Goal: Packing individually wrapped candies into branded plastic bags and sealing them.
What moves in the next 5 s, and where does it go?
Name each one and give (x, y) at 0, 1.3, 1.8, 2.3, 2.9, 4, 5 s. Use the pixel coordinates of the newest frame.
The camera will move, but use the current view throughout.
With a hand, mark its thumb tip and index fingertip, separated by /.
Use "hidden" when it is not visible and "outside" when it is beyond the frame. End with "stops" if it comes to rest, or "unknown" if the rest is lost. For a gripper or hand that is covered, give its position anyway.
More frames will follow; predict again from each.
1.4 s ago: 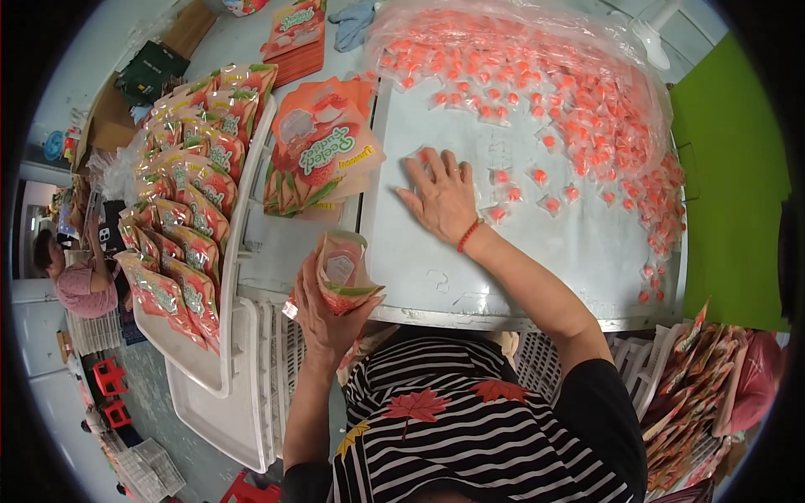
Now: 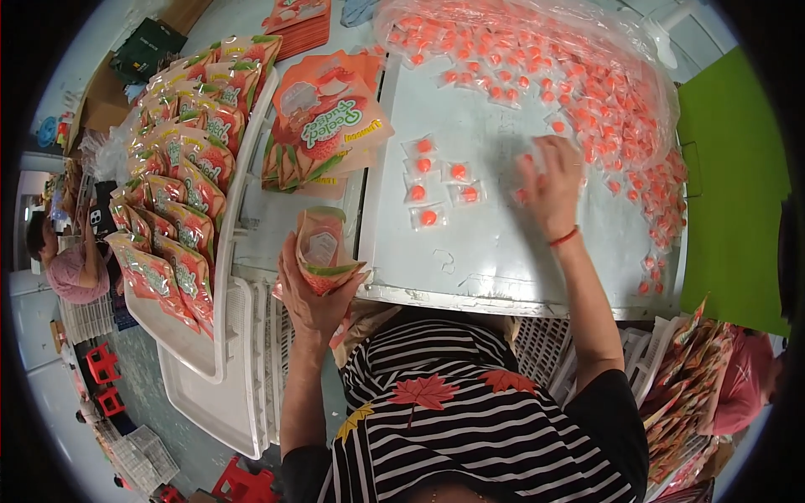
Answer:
bunch of wrapped red candies: (528, 182) (535, 178) (535, 178) (526, 173) (455, 211) stops
bunch of wrapped red candies: (493, 86) (493, 86) (493, 86) (493, 86) (493, 86) (493, 86) (479, 119)
right hand: (523, 163)/(534, 140) (569, 174)/(572, 158) (597, 162)/(595, 152) (536, 168)/(539, 142) (521, 115)/(531, 95) (526, 72)/(509, 71) (455, 84)/(447, 76)

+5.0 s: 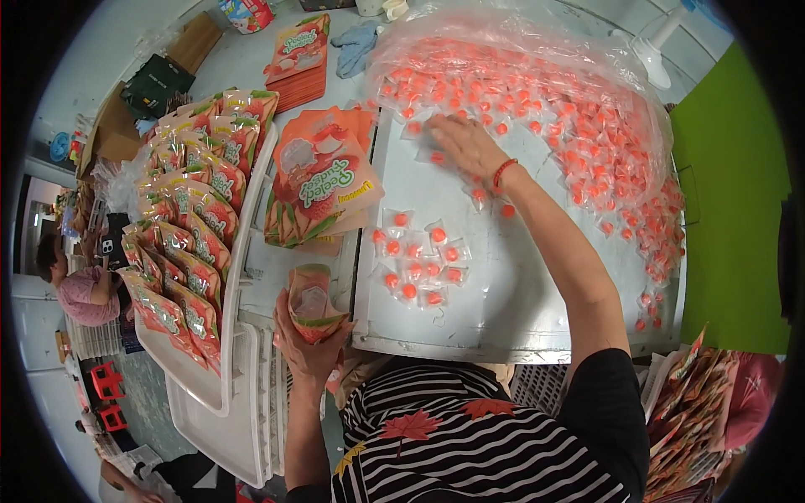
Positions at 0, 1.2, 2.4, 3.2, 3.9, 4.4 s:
orange Peeled Fudge pouch: (314, 306) (365, 279) (367, 260) (326, 277) (352, 261) (351, 261)
bunch of wrapped red candies: (399, 253) (399, 253) hidden (388, 243) (407, 218) hidden
bunch of wrapped red candies: (441, 265) (441, 265) (441, 265) (419, 252) (417, 214) hidden
bunch of wrapped red candies: (465, 170) (472, 219) (385, 252) hidden hidden hidden
left hand: (348, 326)/(281, 290) (401, 305)/(349, 249) (418, 272)/(362, 224) (371, 295)/(284, 261) (408, 270)/(348, 228) (409, 267)/(353, 228)
right hand: (440, 137)/(434, 127) (460, 220)/(461, 202) (428, 209)/(406, 210) (385, 266)/(385, 246) (429, 177)/(400, 188) (398, 210)/(391, 205)

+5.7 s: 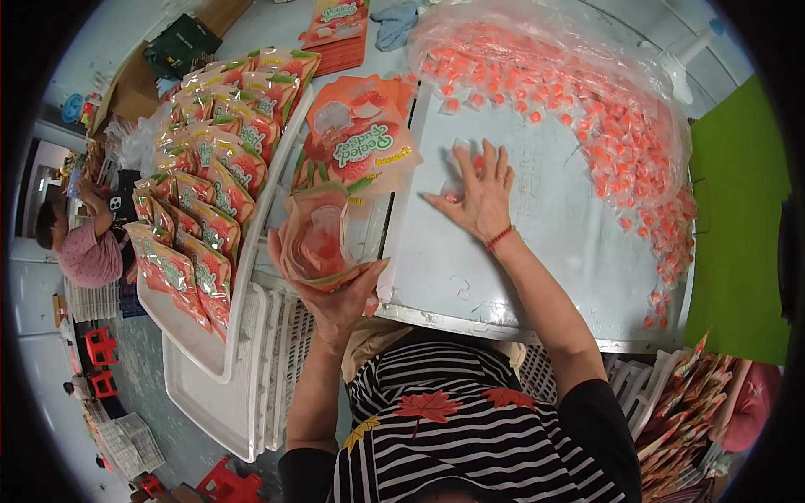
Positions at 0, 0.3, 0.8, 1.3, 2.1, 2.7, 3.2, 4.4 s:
orange Peeled Fudge pouch: (322, 241) (338, 236) (404, 212) (386, 224) (405, 252) (397, 284) (385, 285) (377, 288)
left hand: (381, 266)/(279, 236) (398, 260)/(306, 219) (453, 232)/(381, 179) (461, 230)/(402, 178) (395, 267)/(376, 187) (382, 243)/(385, 236) (373, 255)/(376, 239) (360, 249)/(366, 239)
right hand: (433, 196)/(463, 148) (423, 191)/(433, 170) (480, 121)/(465, 141) (409, 182)/(412, 172) (439, 293)/(452, 271) (437, 282)/(438, 260) (424, 300)/(425, 275) (391, 265)/(417, 247)

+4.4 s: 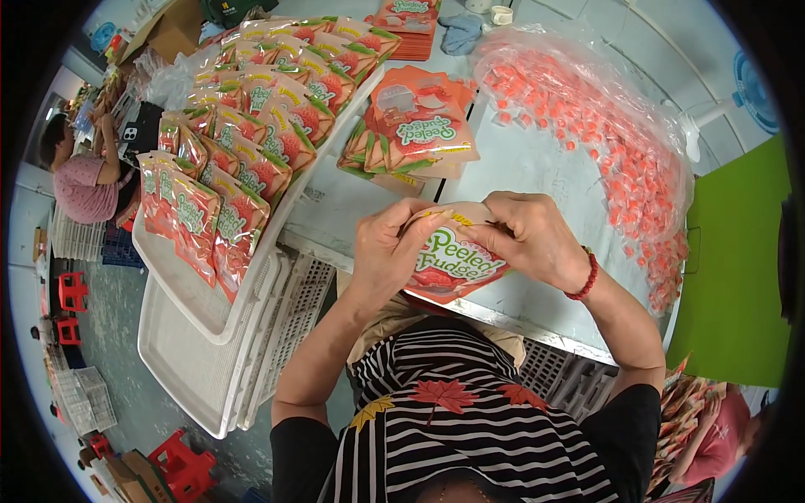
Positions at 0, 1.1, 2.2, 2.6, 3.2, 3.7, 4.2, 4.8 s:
orange Peeled Fudge pouch: (453, 254) (412, 247) (161, 209) (173, 202) (168, 224) stops
orange Peeled Fudge pouch: (423, 119) (423, 119) (423, 119) (423, 119) (420, 118) (467, 140) (455, 163) (483, 217)
left hand: (436, 217)/(439, 211) (400, 210)/(403, 203) (185, 227)/(155, 232) (201, 218)/(165, 213) (422, 169)/(425, 143) (457, 176)/(454, 170) (483, 222)/(470, 219) (516, 269)/(522, 251)
right hand: (466, 236)/(488, 225) (471, 246)/(472, 226) (353, 247)/(340, 242) (414, 266)/(406, 260) (468, 260)/(460, 261) (482, 227)/(471, 224) (491, 207)/(479, 210) (518, 272)/(532, 266)

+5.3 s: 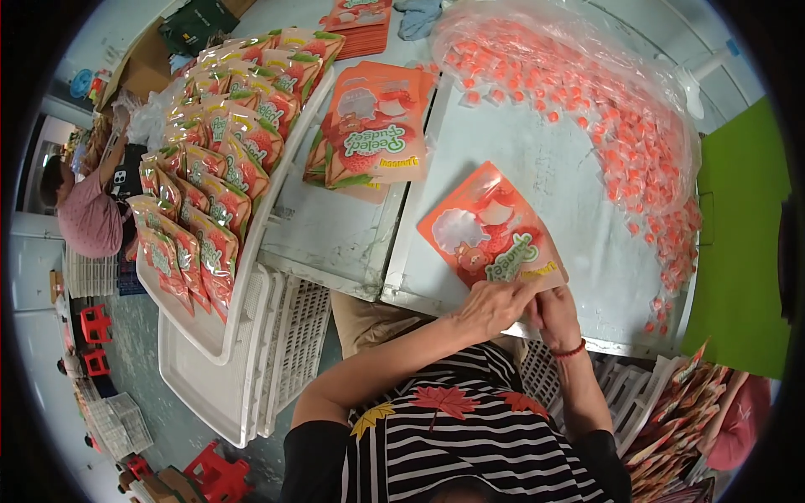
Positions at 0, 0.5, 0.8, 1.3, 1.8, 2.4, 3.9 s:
orange Peeled Fudge pouch: (160, 259) (160, 259) (160, 259) (160, 259) (164, 230) (154, 243) (179, 307)
orange Peeled Fudge pouch: (493, 236) (440, 225) (455, 221) (355, 278) stops
single wrapped red candy: (472, 97) (472, 97) (484, 110) (503, 131) (519, 151) (361, 208) hidden
left hand: (520, 297)/(539, 276) (498, 274)/(511, 247) (519, 286)/(527, 247) (200, 233)/(197, 234) (171, 212)/(158, 228) (160, 259)/(162, 273) (173, 307)/(173, 316)
right hand: (530, 282)/(523, 281) (536, 256)/(525, 248) (462, 148)/(447, 124) (461, 132)/(457, 129) (514, 145)/(510, 152) (373, 220)/(371, 213) (177, 298)/(189, 290)

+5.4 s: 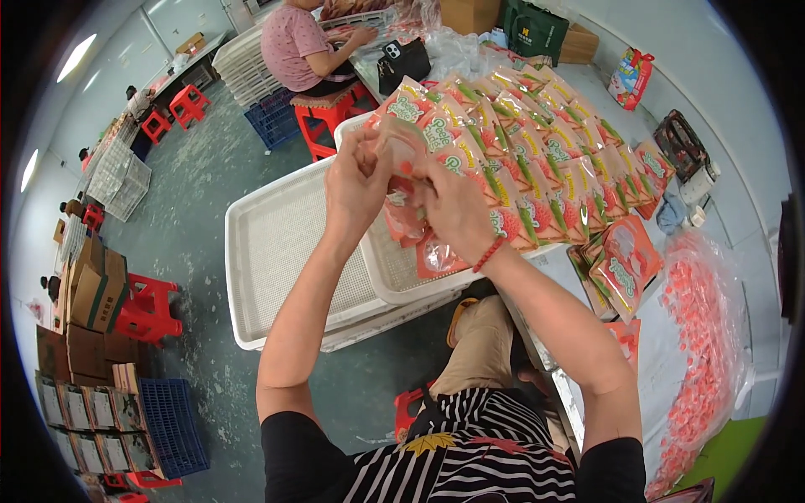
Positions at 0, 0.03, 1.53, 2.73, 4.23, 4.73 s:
orange Peeled Fudge pouch: (402, 182) (404, 181) (531, 304) (424, 197) (372, 201) (409, 171)
left hand: (390, 153)/(372, 138) (387, 152)/(367, 136) (532, 276)/(541, 257) (445, 240)/(391, 187) (392, 137)/(373, 124) (391, 102)/(385, 88)
right hand: (420, 189)/(425, 156) (428, 184)/(431, 160) (544, 293)/(559, 286) (441, 211)/(452, 212) (426, 263)/(419, 231) (551, 396)/(556, 384)

